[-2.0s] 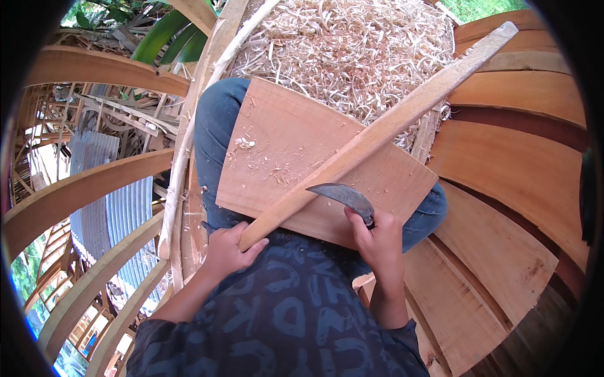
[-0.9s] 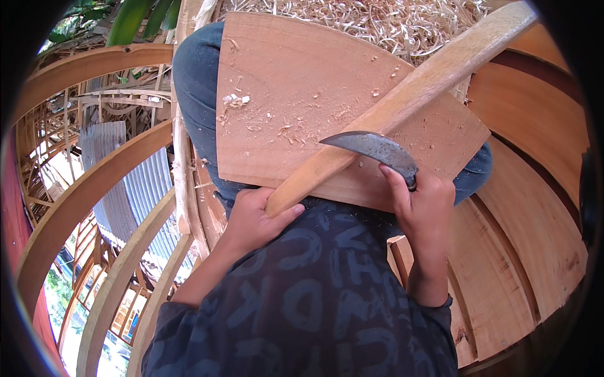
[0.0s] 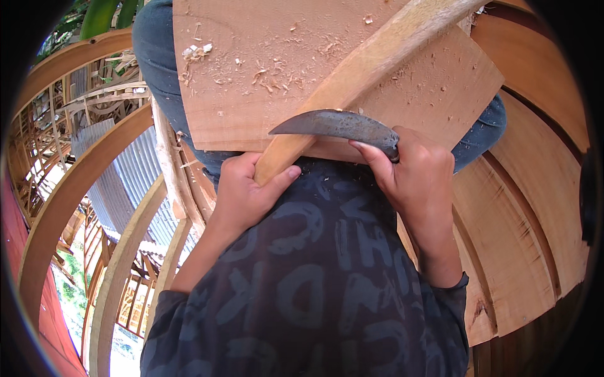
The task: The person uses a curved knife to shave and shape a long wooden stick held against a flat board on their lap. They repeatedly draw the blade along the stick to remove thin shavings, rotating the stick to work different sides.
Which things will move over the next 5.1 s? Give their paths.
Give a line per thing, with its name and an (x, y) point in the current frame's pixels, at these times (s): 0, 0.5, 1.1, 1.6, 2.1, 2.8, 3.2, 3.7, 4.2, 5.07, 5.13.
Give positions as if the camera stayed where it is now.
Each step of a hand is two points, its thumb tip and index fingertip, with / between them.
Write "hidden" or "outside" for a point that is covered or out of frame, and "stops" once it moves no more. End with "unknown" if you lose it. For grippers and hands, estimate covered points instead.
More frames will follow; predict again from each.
long wooden stick: (359, 71) (345, 76) (335, 82) (337, 81) (343, 83) (321, 87) (320, 84) (344, 87) (340, 85) (356, 92) (359, 91)
curved knife: (349, 125) (349, 135) (435, 109) (462, 78) (349, 136) (452, 106) (452, 124) (406, 134) (391, 140) (429, 84) (489, 67)
left hand: (296, 172)/(281, 165) (295, 169)/(287, 158) (298, 177)/(287, 179) (302, 183)/(288, 181) (304, 178)/(292, 181) (246, 274)/(236, 255) (255, 254)/(240, 251) (286, 255)/(264, 242) (294, 247)/(269, 229) (288, 231)/(275, 193) (280, 236)/(271, 197)
right hand: (367, 133)/(405, 150) (359, 156)/(391, 171) (420, 138)/(436, 165) (437, 107)/(447, 141) (373, 141)/(406, 161) (445, 126)/(447, 165) (436, 146)/(436, 162) (418, 168)/(416, 162) (406, 166)/(406, 165) (411, 108)/(450, 141) (487, 99)/(494, 146)

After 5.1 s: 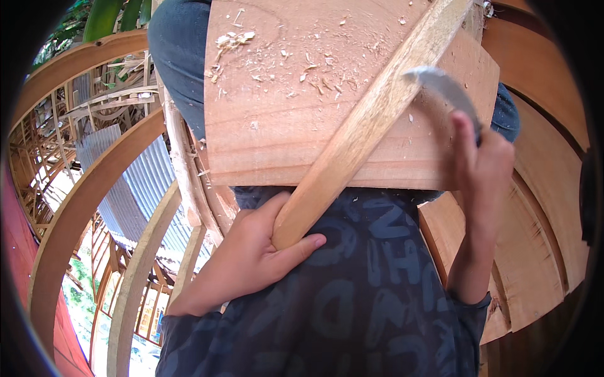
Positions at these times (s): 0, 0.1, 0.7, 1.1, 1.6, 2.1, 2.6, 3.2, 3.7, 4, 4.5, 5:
long wooden stick: (385, 102) (388, 101) (385, 95) (384, 93) (383, 94) (375, 94) (371, 97) (352, 95) (401, 86) (401, 81) (407, 81) (412, 69)
curved knife: (453, 93) (507, 75) (391, 143) (543, 136) (398, 141) (474, 120) (464, 106) (436, 60) (490, 37) (437, 48) (461, 28) (449, 38)
left hand: (320, 244)/(304, 205) (313, 250)/(299, 209) (312, 240)/(299, 197) (315, 239)/(303, 202) (313, 247)/(310, 213) (317, 248)/(305, 228) (315, 242)/(307, 203) (314, 242)/(301, 202) (339, 237)/(319, 199) (335, 235)/(319, 192) (335, 230)/(321, 207) (333, 226)/(312, 201)
right hand: (438, 118)/(471, 149) (506, 107)/(510, 152) (384, 162)/(435, 174) (539, 154)/(524, 191) (391, 167)/(440, 183) (469, 148)/(464, 187) (453, 135)/(466, 172) (440, 86)/(465, 127) (496, 58)/(501, 106) (446, 71)/(462, 111) (467, 46)/(483, 98) (456, 60)/(468, 99)

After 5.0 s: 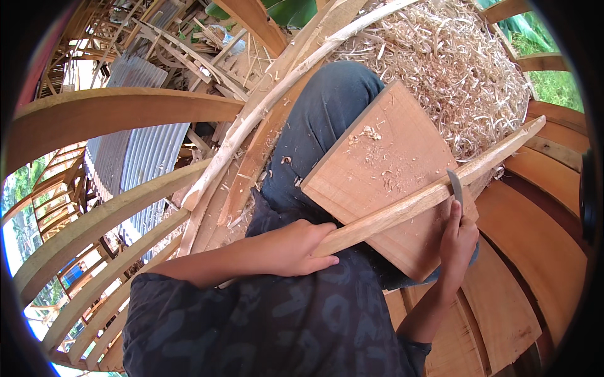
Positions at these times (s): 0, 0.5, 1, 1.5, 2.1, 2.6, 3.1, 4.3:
long wooden stick: (429, 196) (435, 186) (437, 164) (432, 156) (423, 155) (415, 159) (441, 194) (438, 197)
curved knife: (457, 188) (431, 198) (403, 201) (453, 193) (401, 203) (508, 231) (431, 218) (405, 228)
left hand: (338, 263)/(327, 243) (326, 255)/(317, 233) (295, 238)/(298, 213) (282, 223)/(281, 211) (265, 222)/(262, 215) (261, 215)/(258, 212) (288, 225)/(277, 219) (290, 227)/(277, 220)
right hand: (453, 201)/(448, 227) (430, 208)/(435, 232) (408, 213)/(418, 233) (446, 204)/(443, 227) (405, 218)/(414, 233) (500, 236)/(488, 252) (429, 227)/(446, 239) (416, 256)/(421, 246)

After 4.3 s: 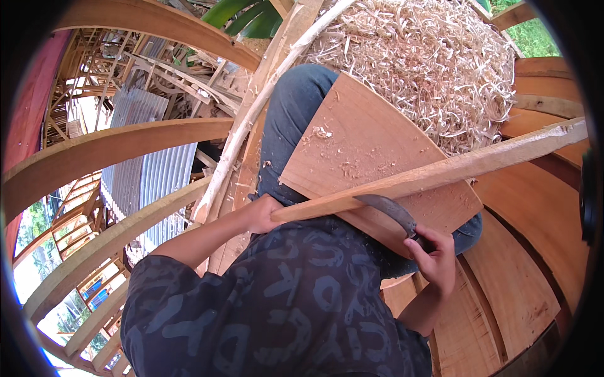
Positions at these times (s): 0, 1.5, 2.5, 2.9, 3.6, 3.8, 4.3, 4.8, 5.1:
long wooden stick: (429, 176) (434, 164) (424, 156) (430, 162) (428, 167) (425, 163) (414, 149) (413, 125) (419, 141)
curved knife: (394, 211) (383, 215) (411, 196) (443, 189) (381, 215) (439, 185) (476, 180) (391, 213) (394, 204)
left hand: (288, 226)/(276, 221) (285, 225)/(277, 219) (273, 227)/(266, 218) (279, 226)/(271, 219) (275, 228)/(269, 220) (274, 228)/(267, 221) (270, 224)/(264, 217) (279, 209)/(272, 202) (275, 211)/(268, 205)
right hand: (410, 238)/(414, 227) (396, 243)/(400, 230) (416, 228)/(417, 219) (430, 230)/(431, 220) (397, 241)/(399, 230) (433, 225)/(434, 216) (462, 219)/(459, 210) (413, 230)/(406, 223) (405, 235)/(407, 221)

